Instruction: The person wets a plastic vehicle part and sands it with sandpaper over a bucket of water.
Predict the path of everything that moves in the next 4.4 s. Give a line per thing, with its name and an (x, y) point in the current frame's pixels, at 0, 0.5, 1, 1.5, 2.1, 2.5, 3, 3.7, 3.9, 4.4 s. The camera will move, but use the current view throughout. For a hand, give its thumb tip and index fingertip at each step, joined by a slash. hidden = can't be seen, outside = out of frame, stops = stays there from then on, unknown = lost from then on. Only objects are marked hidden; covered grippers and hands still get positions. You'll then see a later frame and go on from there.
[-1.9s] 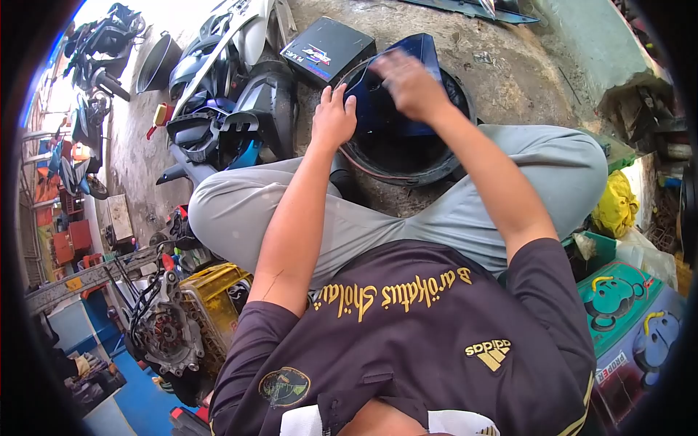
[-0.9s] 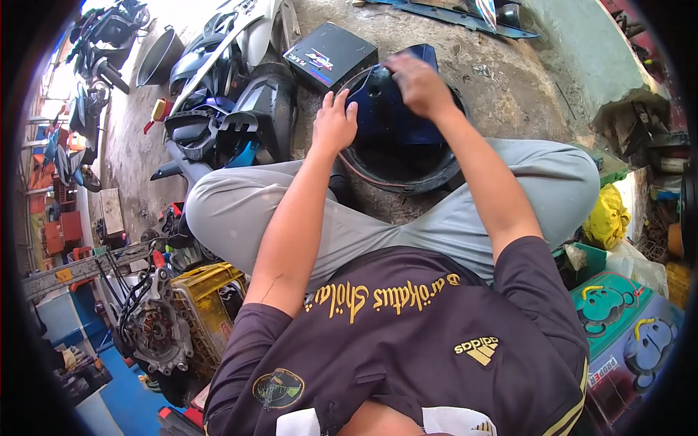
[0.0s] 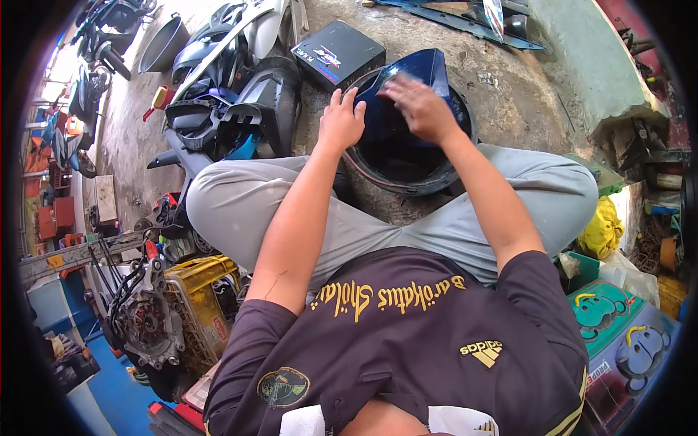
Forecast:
folded piece of sandpaper: (397, 85) (400, 93) (400, 101) (429, 66) (413, 75) (428, 79) (398, 113) (395, 119) (402, 110) (414, 80)
right hand: (401, 102)/(392, 87) (405, 118)/(391, 100) (410, 126)/(388, 108) (420, 89)/(412, 65) (414, 97)/(407, 73) (427, 100)/(416, 81) (405, 136)/(389, 124) (410, 139)/(391, 129) (411, 136)/(394, 121) (412, 107)/(402, 89)

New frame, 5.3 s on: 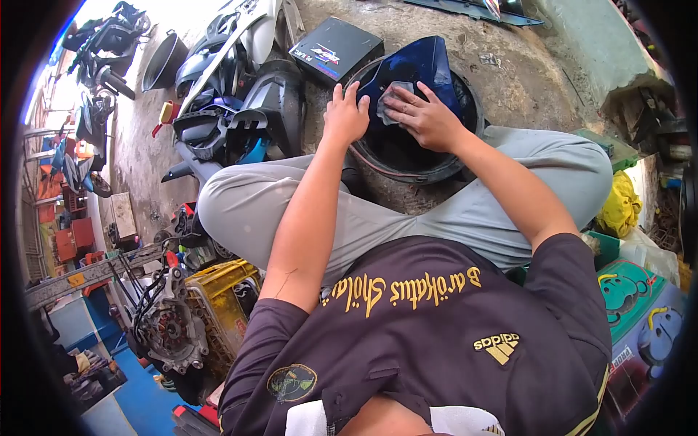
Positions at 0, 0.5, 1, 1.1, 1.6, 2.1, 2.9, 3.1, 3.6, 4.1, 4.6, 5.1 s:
folded piece of sandpaper: (394, 101) (421, 55) (383, 79) (410, 52) (414, 53) (386, 86) (396, 105) (428, 64) (397, 87) (406, 68) (417, 61) (394, 82)
right hand: (409, 121)/(390, 107) (422, 74)/(414, 55) (395, 94)/(381, 80) (413, 69)/(405, 52) (411, 71)/(410, 54) (390, 111)/(378, 94) (408, 122)/(396, 107) (428, 89)/(422, 72) (407, 110)/(396, 95) (416, 88)/(408, 74) (420, 82)/(411, 65) (406, 103)/(394, 91)

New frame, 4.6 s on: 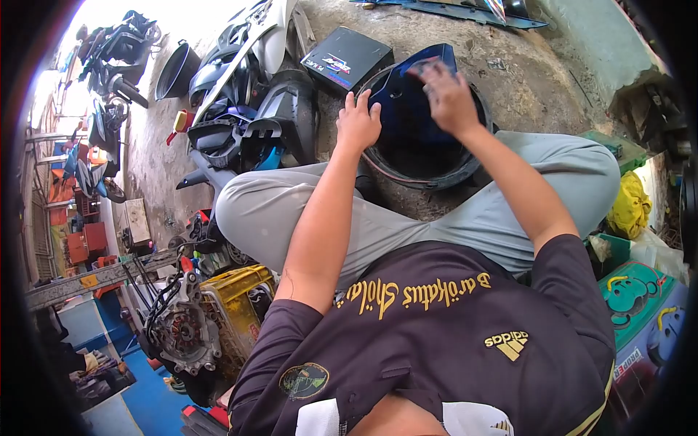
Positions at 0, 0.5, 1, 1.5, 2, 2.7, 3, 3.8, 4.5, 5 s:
folded piece of sandpaper: (425, 69) (404, 90) (432, 64) (402, 96) (422, 78) (429, 60) (420, 69) (437, 54) (429, 57) (406, 77)
right hand: (429, 90)/(420, 73) (416, 111)/(404, 99) (440, 87)/(428, 70) (416, 119)/(398, 107) (431, 102)/(421, 89) (437, 87)/(425, 72) (432, 92)/(414, 75) (441, 77)/(424, 58) (435, 77)/(423, 59) (418, 99)/(401, 86)

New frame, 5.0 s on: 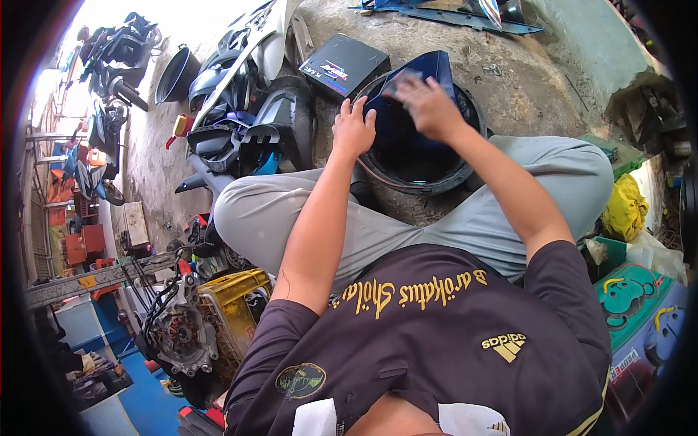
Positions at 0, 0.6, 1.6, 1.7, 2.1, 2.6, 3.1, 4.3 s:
dark blue plastic fairing panel: (411, 101) (410, 101) (412, 108) (416, 106) (416, 112) (416, 115) (410, 113) (407, 108)
folded piece of sandpaper: (401, 84) (432, 58) (438, 97) (495, 79) (442, 100) (394, 112) (392, 104) (381, 123)
left hand: (373, 112)/(363, 96) (372, 112)/(362, 96) (372, 113)/(360, 97) (374, 113)/(362, 97) (373, 112)/(350, 93) (369, 125)/(343, 110) (362, 118)/(345, 101) (357, 118)/(353, 107)
right hand: (412, 106)/(397, 93) (433, 78)/(423, 60) (455, 85)/(452, 86) (506, 70)/(492, 74) (444, 91)/(441, 92) (400, 125)/(399, 108) (392, 124)/(393, 98) (398, 135)/(378, 120)

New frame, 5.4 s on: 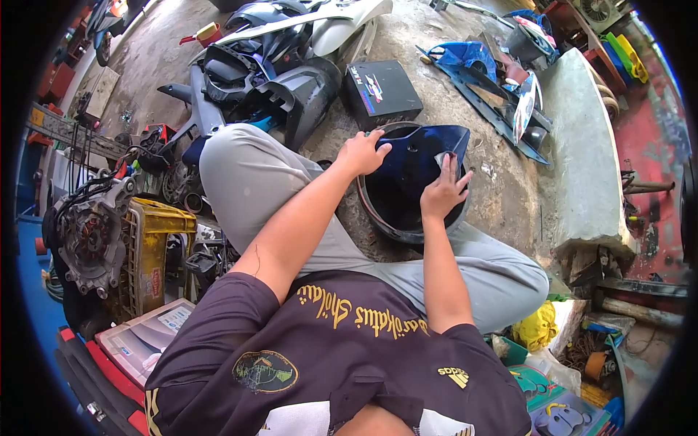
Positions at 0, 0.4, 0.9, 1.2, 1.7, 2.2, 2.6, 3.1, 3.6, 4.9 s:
folded piece of sandpaper: (445, 160) (441, 160) (406, 163) (429, 159) (422, 157) (451, 161) (448, 162) (424, 159) (421, 159) (412, 159)
right hand: (436, 178)/(443, 154) (436, 178)/(441, 155) (407, 182)/(405, 158) (427, 177)/(431, 154) (423, 176)/(425, 152) (443, 175)/(451, 155) (439, 176)/(447, 156) (423, 176)/(427, 153) (420, 176)/(422, 154) (412, 178)/(412, 155)

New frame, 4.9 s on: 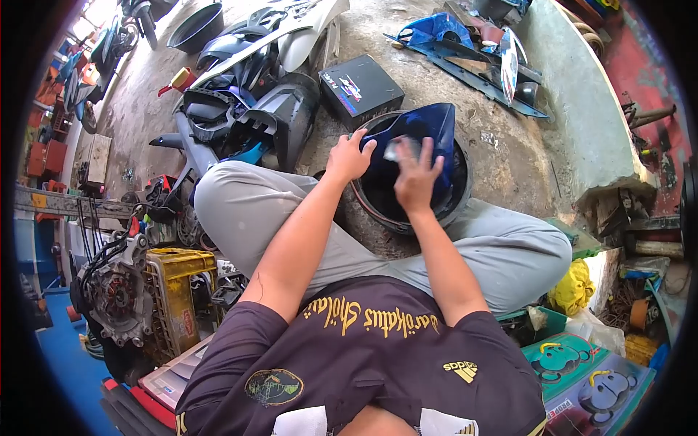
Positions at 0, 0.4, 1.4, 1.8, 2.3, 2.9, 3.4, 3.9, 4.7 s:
folded piece of sandpaper: (400, 149) (403, 148) (414, 150) (403, 151) (419, 147) (426, 142) (425, 141) (406, 151) (420, 139)
right hand: (405, 168)/(399, 146) (409, 167)/(405, 144) (413, 169)/(416, 145) (406, 167)/(406, 147) (414, 163)/(420, 144) (414, 162)/(427, 141) (409, 166)/(431, 137) (400, 177)/(411, 145) (408, 163)/(425, 137)

